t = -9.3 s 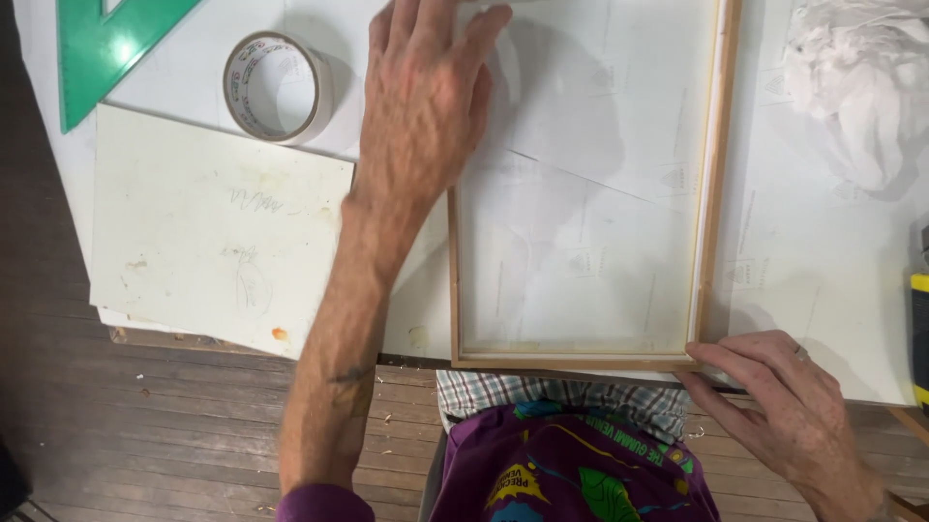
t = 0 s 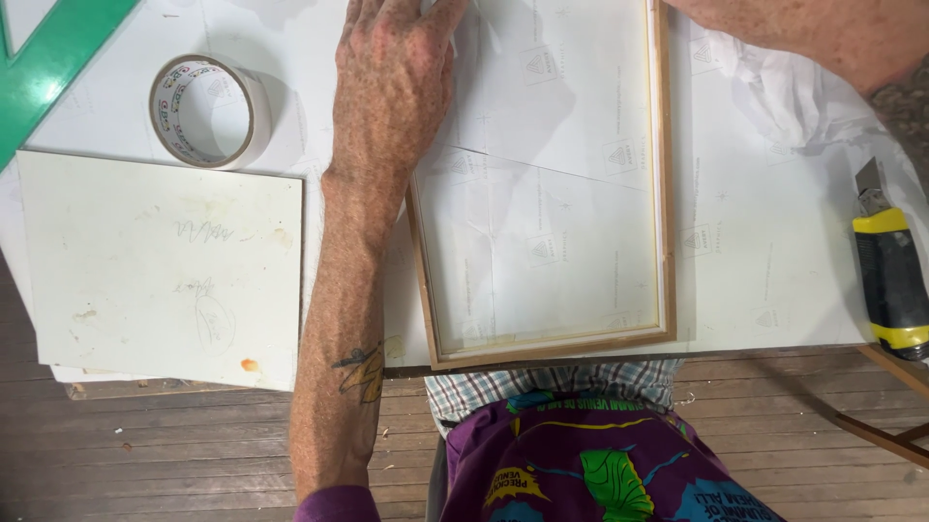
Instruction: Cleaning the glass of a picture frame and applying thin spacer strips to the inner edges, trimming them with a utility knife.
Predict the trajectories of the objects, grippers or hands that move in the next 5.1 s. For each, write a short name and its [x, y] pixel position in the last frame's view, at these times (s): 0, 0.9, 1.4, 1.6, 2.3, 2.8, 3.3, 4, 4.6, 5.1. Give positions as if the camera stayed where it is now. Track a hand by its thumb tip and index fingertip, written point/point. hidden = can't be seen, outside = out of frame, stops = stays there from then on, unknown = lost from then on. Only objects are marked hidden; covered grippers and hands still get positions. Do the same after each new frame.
left hand: [407, 39]/outside [406, 5]/[406, 25] [401, 11]/[405, 21] [404, 6]/[406, 20] outside outside unknown

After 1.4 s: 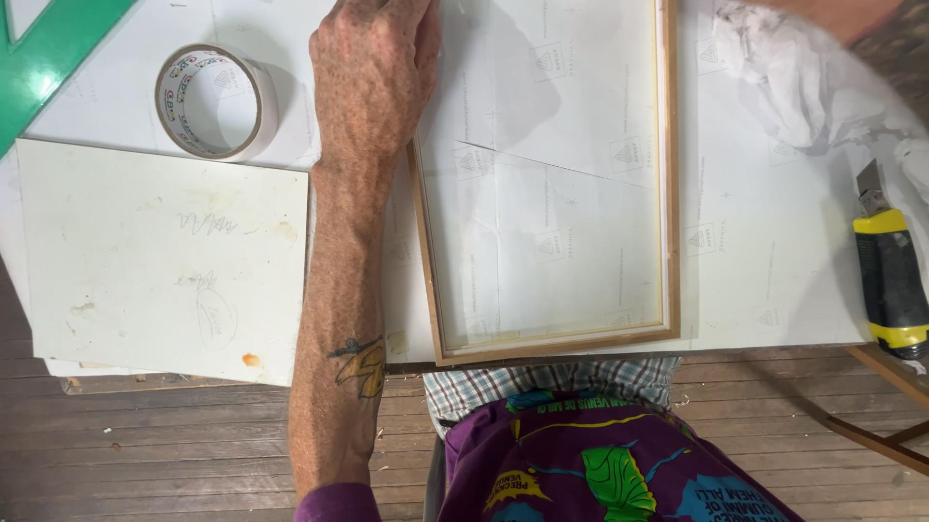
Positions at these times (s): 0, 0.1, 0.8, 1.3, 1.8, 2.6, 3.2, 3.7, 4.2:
left hand: [414, 7]/[417, 17] [416, 2]/[419, 16] outside outside unknown

